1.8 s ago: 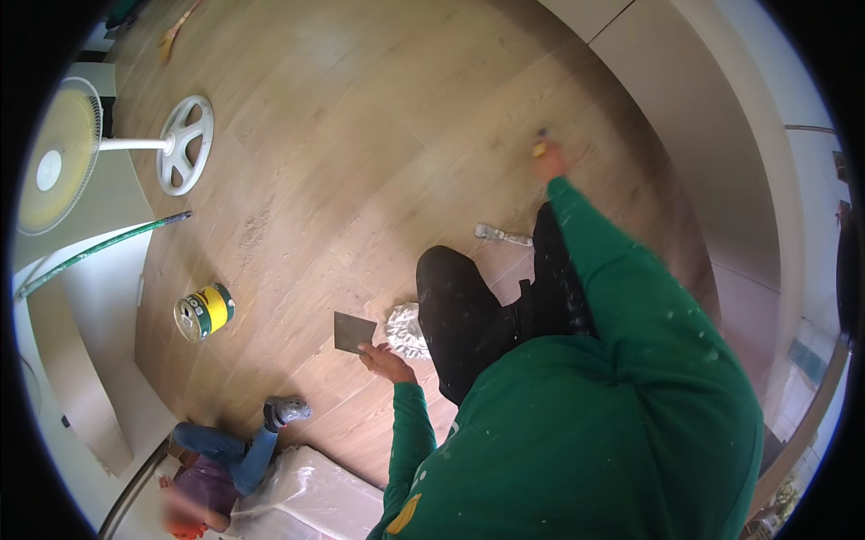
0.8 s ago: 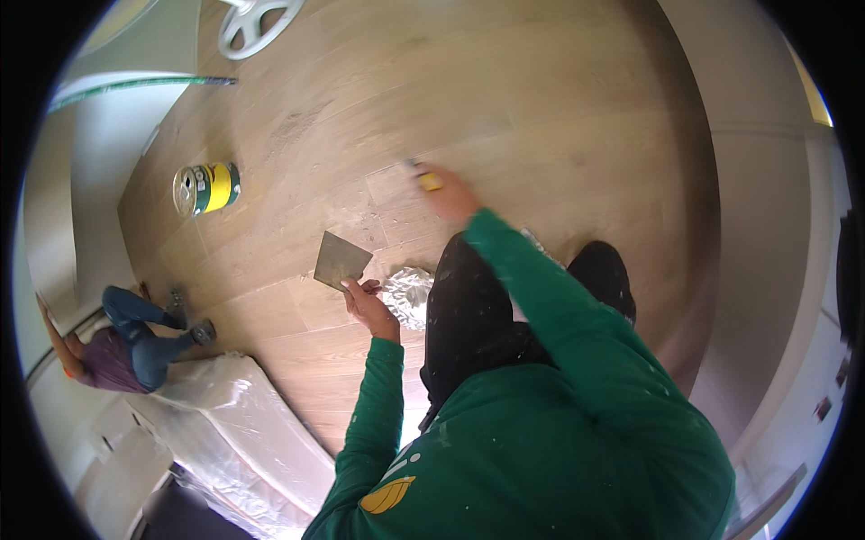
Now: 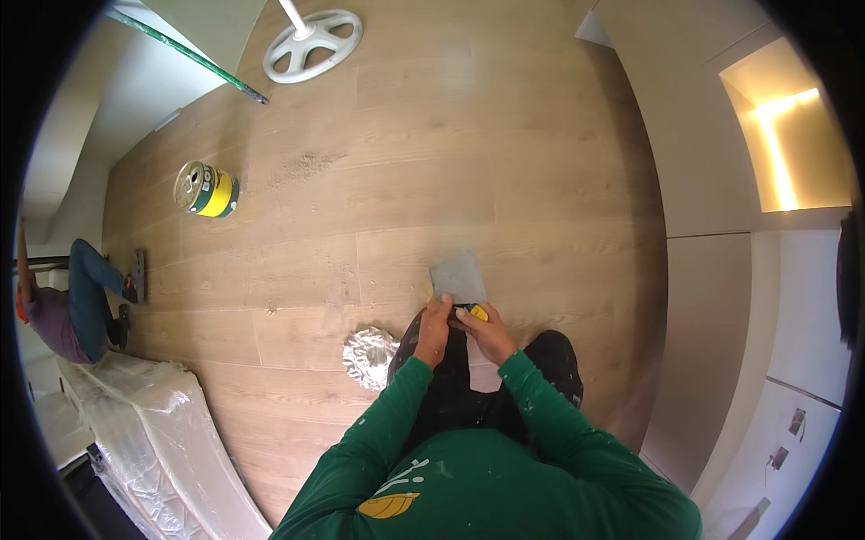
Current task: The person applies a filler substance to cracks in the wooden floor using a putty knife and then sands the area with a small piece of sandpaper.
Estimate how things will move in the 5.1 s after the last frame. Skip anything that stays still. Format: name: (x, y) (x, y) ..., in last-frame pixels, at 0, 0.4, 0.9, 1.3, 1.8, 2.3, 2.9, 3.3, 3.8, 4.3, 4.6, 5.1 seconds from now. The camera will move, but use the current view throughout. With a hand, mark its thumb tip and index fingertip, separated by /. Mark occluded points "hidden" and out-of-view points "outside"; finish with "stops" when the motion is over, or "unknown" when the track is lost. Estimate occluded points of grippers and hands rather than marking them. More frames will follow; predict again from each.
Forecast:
paintbrush with yellow and dark blue handle: (472, 312) (441, 299) (489, 246) (343, 231) (333, 244) (385, 207) (353, 187) (450, 150) (369, 174) (318, 240) (488, 245) (521, 276)
flat gray rectangular scraper blade: (458, 279) (475, 289) (575, 308) (559, 320) (555, 315) (526, 234) (516, 238) (526, 237) (529, 237) (520, 237) (571, 271) (559, 343)
left hand: (447, 295)/(458, 294) (470, 320)/(475, 302) (494, 246)/(492, 240) (358, 236)/(359, 226) (347, 248)/(346, 238) (378, 215)/(378, 207) (369, 186)/(367, 183) (448, 149)/(444, 145) (374, 178)/(372, 176) (338, 235)/(338, 232) (486, 250)/(486, 240) (517, 278)/(515, 274)
right hand: (464, 310)/(461, 299) (485, 302)/(483, 297) (581, 318)/(580, 313) (563, 329)/(566, 327) (559, 325)/(562, 320) (533, 235)/(527, 229) (537, 236)/(530, 231) (539, 236)/(533, 231) (541, 235)/(535, 231) (537, 232)/(532, 228) (580, 276)/(573, 264) (573, 344)/(560, 330)

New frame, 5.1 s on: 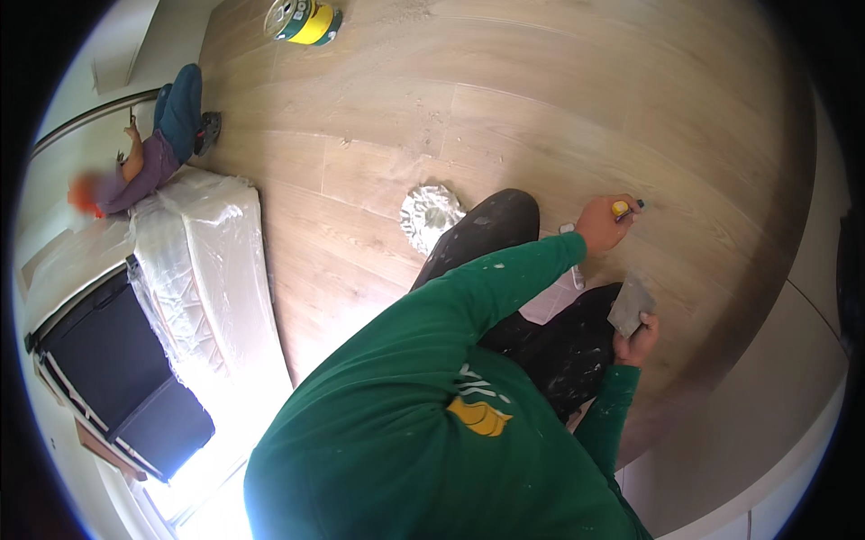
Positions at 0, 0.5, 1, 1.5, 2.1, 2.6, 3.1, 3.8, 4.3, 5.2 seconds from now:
paintbrush with yellow and dark blue handle: (629, 207) (519, 157) (463, 102) (489, 144) (483, 184) stops
flat gray rectangular scraper blade: (630, 305) (636, 306) (635, 302) (581, 151) (488, 110) (489, 109) (489, 109) (490, 105) (487, 106) (495, 111)
left hand: (623, 206)/(623, 201) (516, 153)/(519, 149) (480, 106)/(478, 101) (501, 176)/(508, 155) (506, 200)/(521, 185) stops
right hand: (642, 316)/(639, 292) (647, 315)/(644, 291) (647, 312)/(644, 288) (587, 142)/(589, 134) (494, 104)/(503, 104) stops

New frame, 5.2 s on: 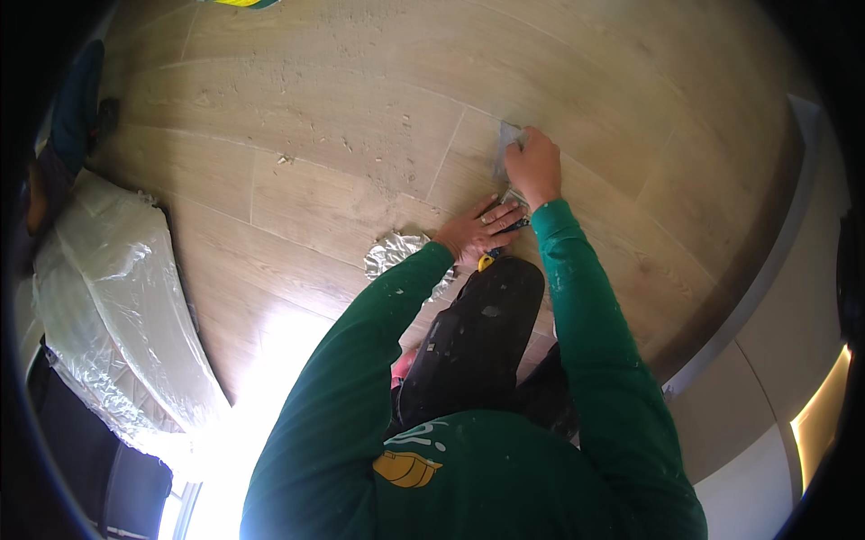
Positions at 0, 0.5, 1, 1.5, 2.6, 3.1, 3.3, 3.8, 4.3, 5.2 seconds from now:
paintbrush with yellow and dark blue handle: (492, 255) (492, 255) (492, 255) (492, 255) (492, 255) (492, 255) (492, 255) (492, 255) (515, 216) (584, 246)
flat gray rectangular scraper blade: (506, 146) (500, 146) (505, 146) (503, 144) (500, 133) (499, 140) (493, 135) (495, 134) (609, 312) (605, 339)
left hand: (491, 247)/(517, 232) (494, 244)/(516, 231) (492, 244)/(516, 231) (494, 245)/(518, 230) (495, 244)/(520, 230) (495, 246)/(518, 233) (494, 245)/(517, 232) (494, 242)/(519, 229) (500, 234)/(514, 222) (566, 233)/(566, 226)
right hand: (509, 136)/(513, 131) (506, 137)/(510, 133) (508, 136)/(512, 130) (508, 134)/(513, 129) (508, 133)/(512, 129) (510, 137)/(513, 130) (508, 134)/(511, 127) (503, 132)/(508, 126) (623, 309)/(613, 299) (615, 339)/(610, 332)

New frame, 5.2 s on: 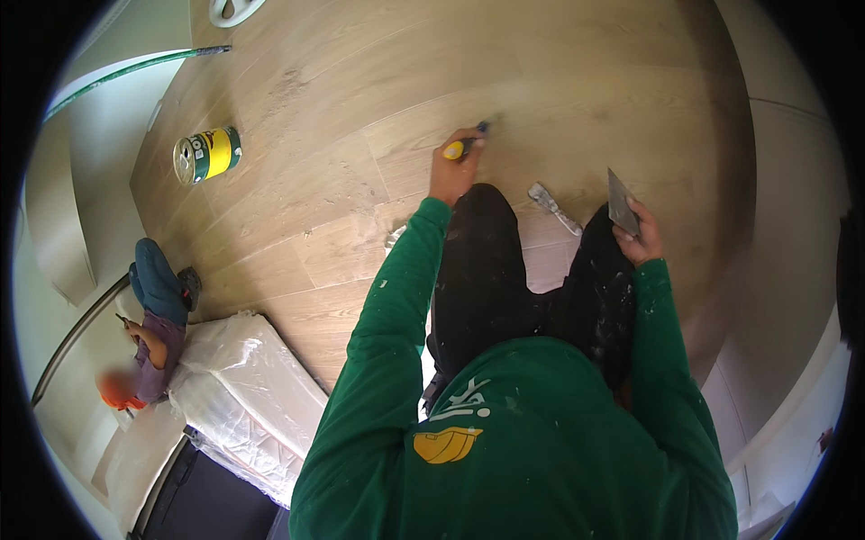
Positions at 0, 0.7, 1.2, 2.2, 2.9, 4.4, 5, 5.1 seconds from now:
paintbrush with yellow and dark blue handle: (469, 140) (500, 124) (537, 142) (385, 243) (375, 267) (384, 254) (380, 258) (379, 266)
flat gray rectangular scraper blade: (622, 205) (632, 215) (630, 206) (572, 91) (429, 160) (437, 157) (443, 147) (444, 157)
left hand: (480, 144)/(478, 140) (489, 119)/(486, 114) (534, 142)/(531, 137) (395, 246)/(392, 240) (384, 269)/(380, 263) (396, 263)/(392, 257) (388, 270)/(383, 264) (389, 271)/(384, 265)
right hand: (630, 199)/(623, 196) (634, 203)/(626, 204) (637, 200)/(630, 202) (567, 100)/(572, 101) (442, 162)/(443, 161) (445, 164)/(449, 161) stops

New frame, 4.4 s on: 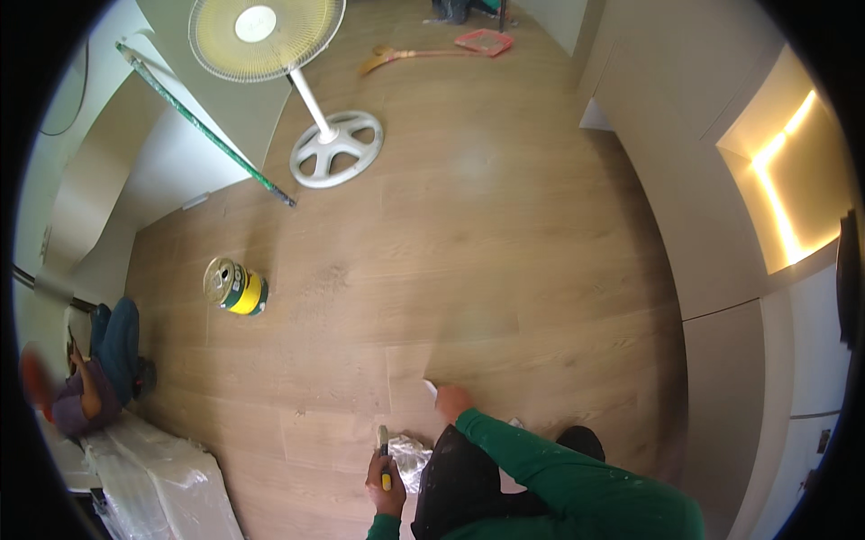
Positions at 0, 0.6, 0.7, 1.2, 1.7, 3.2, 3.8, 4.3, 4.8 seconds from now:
paintbrush with yellow and dark blue handle: (384, 456) (381, 458) (379, 465) (390, 460) (381, 468) (359, 428) (543, 402) (446, 393) (419, 410)
flat gray rectangular scraper blade: (431, 389) (438, 381) (438, 390) (419, 391) (428, 393) (607, 420) (607, 433) stops
narrow putty knife crusted with white filler: (524, 438) (524, 438) (524, 438) (524, 438) (524, 438) (524, 438) (524, 430) (545, 391) (620, 295)
left hand: (393, 465)/(390, 460) (384, 470)/(381, 464) (384, 470)/(382, 465) (395, 466)/(392, 460) (387, 471)/(383, 465) (371, 423)/(368, 422) (557, 401)/(561, 388) (459, 406)/(449, 389) (492, 369)/(488, 355)
right hand: (437, 396)/(439, 393) (437, 395)/(440, 393) (438, 395)/(444, 392) (425, 397)/(430, 389) (434, 401)/(436, 392) (607, 419)/(604, 421) (533, 437)/(532, 434) (552, 411)/(553, 401) (618, 307)/(626, 303)

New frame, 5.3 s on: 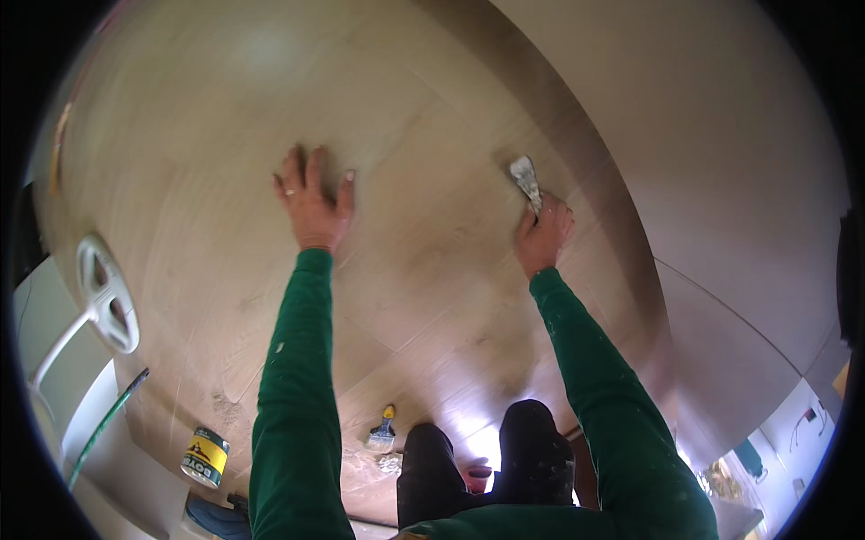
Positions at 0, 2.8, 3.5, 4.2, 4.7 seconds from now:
narrow putty knife crusted with white filler: (530, 189) (668, 227) (573, 304) (580, 293) (471, 363)
left hand: (343, 173)/(317, 149) (421, 216)/(394, 181) (424, 207)/(395, 169) (397, 331)/(382, 308) (343, 373)/(324, 361)
right hand: (529, 208)/(542, 191) (658, 229)/(660, 228) (567, 311)/(572, 307) (573, 304)/(574, 298) (462, 382)/(471, 373)

